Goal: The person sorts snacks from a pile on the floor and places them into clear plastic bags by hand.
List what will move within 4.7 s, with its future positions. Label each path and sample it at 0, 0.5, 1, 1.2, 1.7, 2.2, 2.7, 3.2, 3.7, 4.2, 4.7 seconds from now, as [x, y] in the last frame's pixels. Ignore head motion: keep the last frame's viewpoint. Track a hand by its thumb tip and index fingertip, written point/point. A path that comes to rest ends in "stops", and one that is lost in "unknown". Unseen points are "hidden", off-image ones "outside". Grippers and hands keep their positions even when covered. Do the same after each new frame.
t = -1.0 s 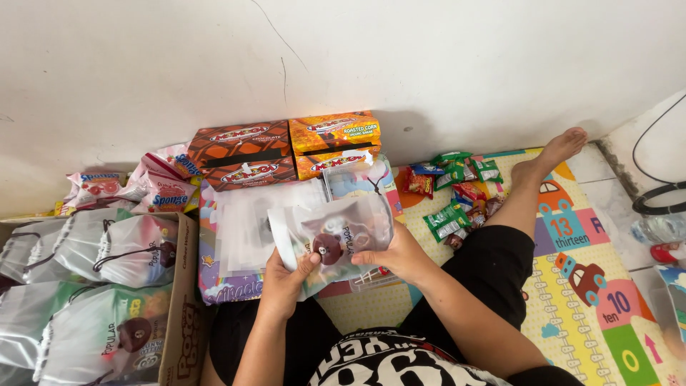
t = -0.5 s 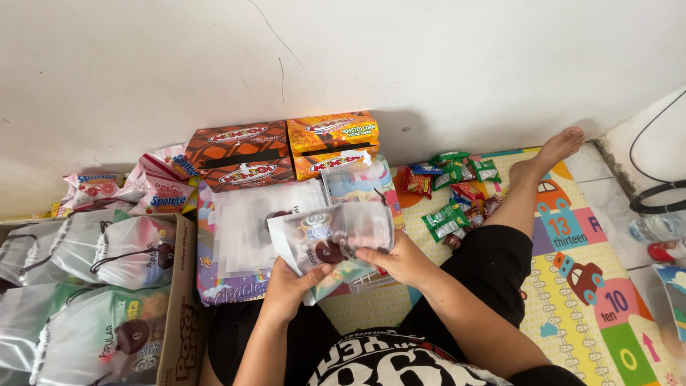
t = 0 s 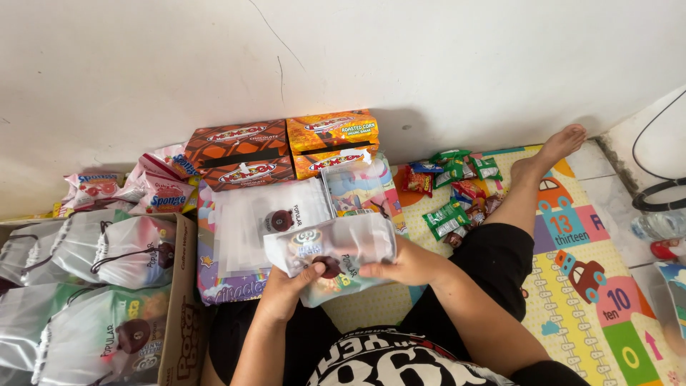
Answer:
frosted drawstring bag with snacks: [332, 255] [337, 226] [319, 223] [286, 223] [303, 232] [321, 237] [322, 243] [329, 251] [331, 247] [296, 236] [299, 248]
orange snack packet: hidden hidden hidden [356, 219] [382, 195] [342, 241] [334, 258] [330, 274] [333, 268] [298, 252] hidden
left hand: [322, 266]/[321, 245] [334, 258]/[331, 246] [299, 243]/[292, 226] [266, 242]/[259, 229] [285, 243]/[276, 233] [311, 246]/[300, 234] [312, 241]/[300, 235] [333, 252]/[301, 228] [331, 250]/[303, 228] [286, 259]/[258, 220] [282, 278]/[272, 234]
right hand: [361, 266]/[344, 253] [352, 249]/[352, 218] [347, 238]/[345, 219] [372, 224]/[360, 200] [391, 195]/[391, 171] [369, 231]/[357, 225] [358, 254]/[361, 254] [346, 267]/[349, 260] [349, 260]/[353, 258] [375, 210]/[371, 203] [375, 238]/[369, 238]

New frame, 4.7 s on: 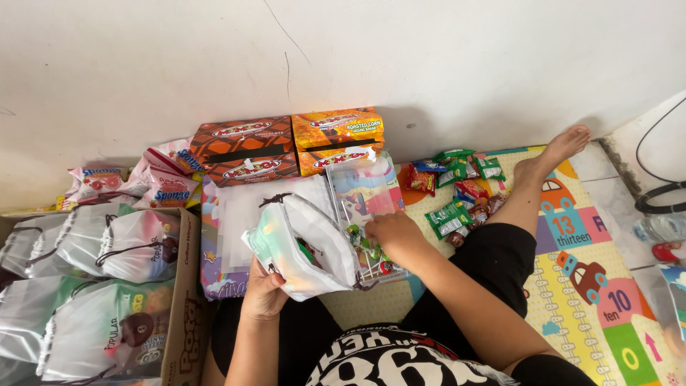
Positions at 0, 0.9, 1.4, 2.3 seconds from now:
frosted drawstring bag with snacks: [302, 247] [323, 237] [345, 222] [349, 235]
left hand: [285, 277]/[276, 231] [314, 266]/[302, 228] [334, 250]/[326, 221] [261, 227]/[282, 225]
right hand: [378, 237]/[372, 237] [380, 241]/[384, 224] [367, 233]/[372, 203] [435, 197]/[407, 171]

